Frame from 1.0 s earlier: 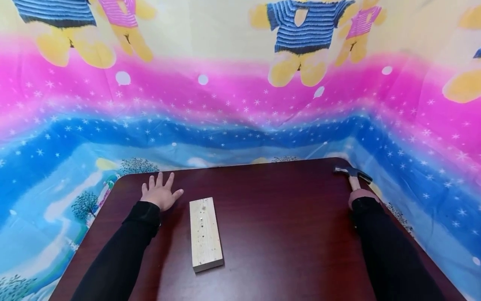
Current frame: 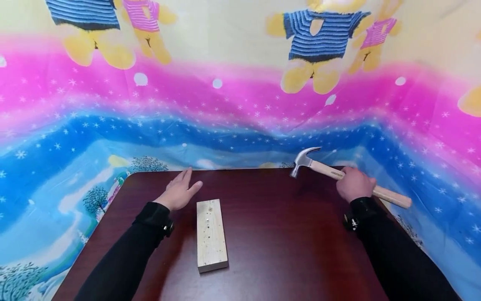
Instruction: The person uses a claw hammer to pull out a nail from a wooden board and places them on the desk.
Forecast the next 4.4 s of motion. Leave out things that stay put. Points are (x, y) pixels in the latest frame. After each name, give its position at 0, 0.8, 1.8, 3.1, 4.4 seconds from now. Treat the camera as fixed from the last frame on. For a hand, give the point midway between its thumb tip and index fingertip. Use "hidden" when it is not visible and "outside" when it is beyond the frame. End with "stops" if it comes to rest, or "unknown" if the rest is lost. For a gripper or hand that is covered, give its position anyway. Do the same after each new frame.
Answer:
claw hammer with wooden handle: (335, 174) (290, 175) (274, 174) (286, 188) (203, 192)
wooden board: (212, 235) (212, 235) (212, 235) (214, 233) (245, 248)
left hand: (195, 175) (230, 174) (230, 177) (207, 228) (239, 239)
right hand: (343, 177) (300, 175) (281, 191) (284, 170) (195, 206)

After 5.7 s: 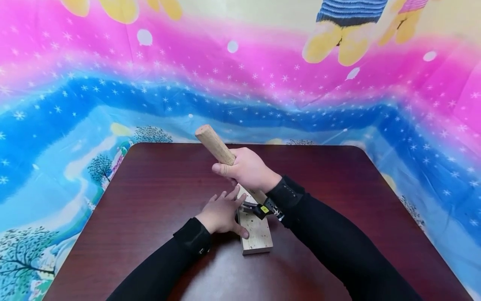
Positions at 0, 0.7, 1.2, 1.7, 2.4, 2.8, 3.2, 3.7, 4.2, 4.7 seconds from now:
claw hammer with wooden handle: (232, 162) (246, 164) (262, 166) (275, 166) (296, 171) (312, 173) (337, 161) (346, 163) (345, 166) (341, 168)
thin metal nail: hidden hidden (249, 207) (250, 206) (254, 207) (258, 199) (267, 184) (270, 186) (266, 192) (270, 190)
right hand: (218, 172) (234, 168) (253, 163) (269, 158) (303, 154) (331, 151) (374, 139) (385, 138) (381, 144) (376, 146)

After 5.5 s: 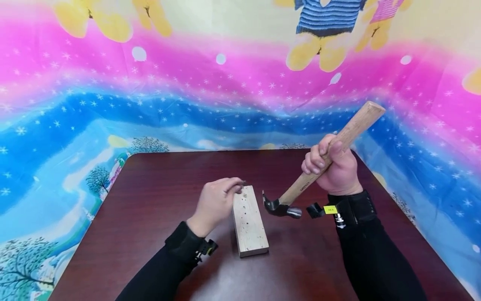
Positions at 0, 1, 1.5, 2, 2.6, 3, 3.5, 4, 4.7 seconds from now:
claw hammer with wooden handle: (317, 167) (325, 169) (329, 170) (327, 170) (322, 169) (312, 169) (259, 171) (225, 164) (204, 167)
thin metal nail: (245, 184) (141, 210) hidden hidden (140, 221) stops
left hand: (238, 184) (137, 218) (139, 223) (158, 194) (239, 213) (242, 214) stops
right hand: (334, 151) (340, 150) (343, 152) (339, 153) (332, 154) (312, 155) (247, 174) (216, 175) (196, 178)

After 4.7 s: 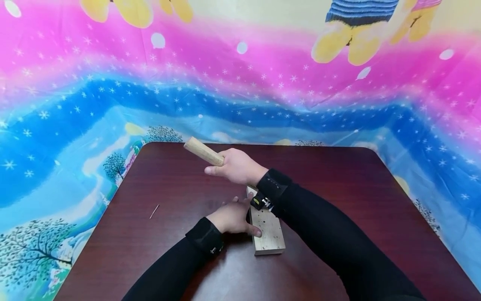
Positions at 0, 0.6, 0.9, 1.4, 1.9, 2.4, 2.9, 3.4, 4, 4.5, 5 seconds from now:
claw hammer with wooden handle: (219, 161) (238, 159) (249, 161) (263, 163) (288, 160) (328, 141) (334, 143) (334, 145) (331, 148) (329, 154) (327, 162)
thin metal nail: hidden hidden hidden (261, 201) (263, 200) (267, 178) (270, 180) (268, 185) (266, 189) (266, 190) (229, 178)
right hand: (211, 172) (228, 168) (236, 167) (249, 160) (281, 147) (344, 116) (352, 116) (345, 121) (339, 126) (324, 138) (323, 142)

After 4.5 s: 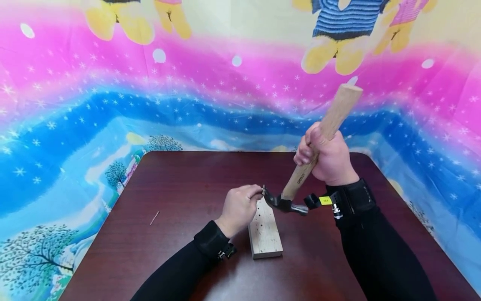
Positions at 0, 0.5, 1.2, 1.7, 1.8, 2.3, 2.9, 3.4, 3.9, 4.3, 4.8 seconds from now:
claw hammer with wooden handle: (316, 155) (315, 163) (311, 165) (316, 166) (315, 166) (319, 167) (315, 167) (307, 169) (303, 173) (285, 172) (246, 174)
thin metal nail: (261, 191) (226, 181) (144, 206) hidden hidden hidden (149, 224) stops
left hand: (263, 191) (227, 183) (140, 208) (144, 216) (145, 216) (152, 204) (231, 169) (303, 184) (301, 192) (288, 195) (253, 195)
right hand: (311, 140) (311, 145) (307, 149) (310, 149) (311, 149) (312, 150) (308, 150) (301, 155) (298, 151) (320, 129) (337, 128)

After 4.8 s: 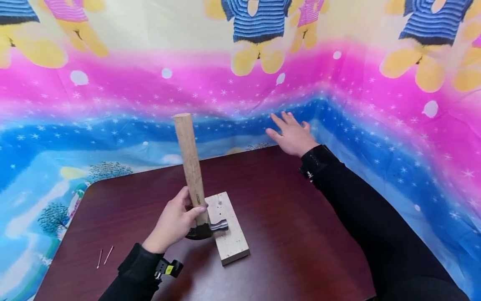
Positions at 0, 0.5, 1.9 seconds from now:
claw hammer with wooden handle: (194, 181) (163, 210) (168, 238)
left hand: (204, 200) (172, 224) (171, 249)
right hand: (270, 122) (274, 132) (271, 139)

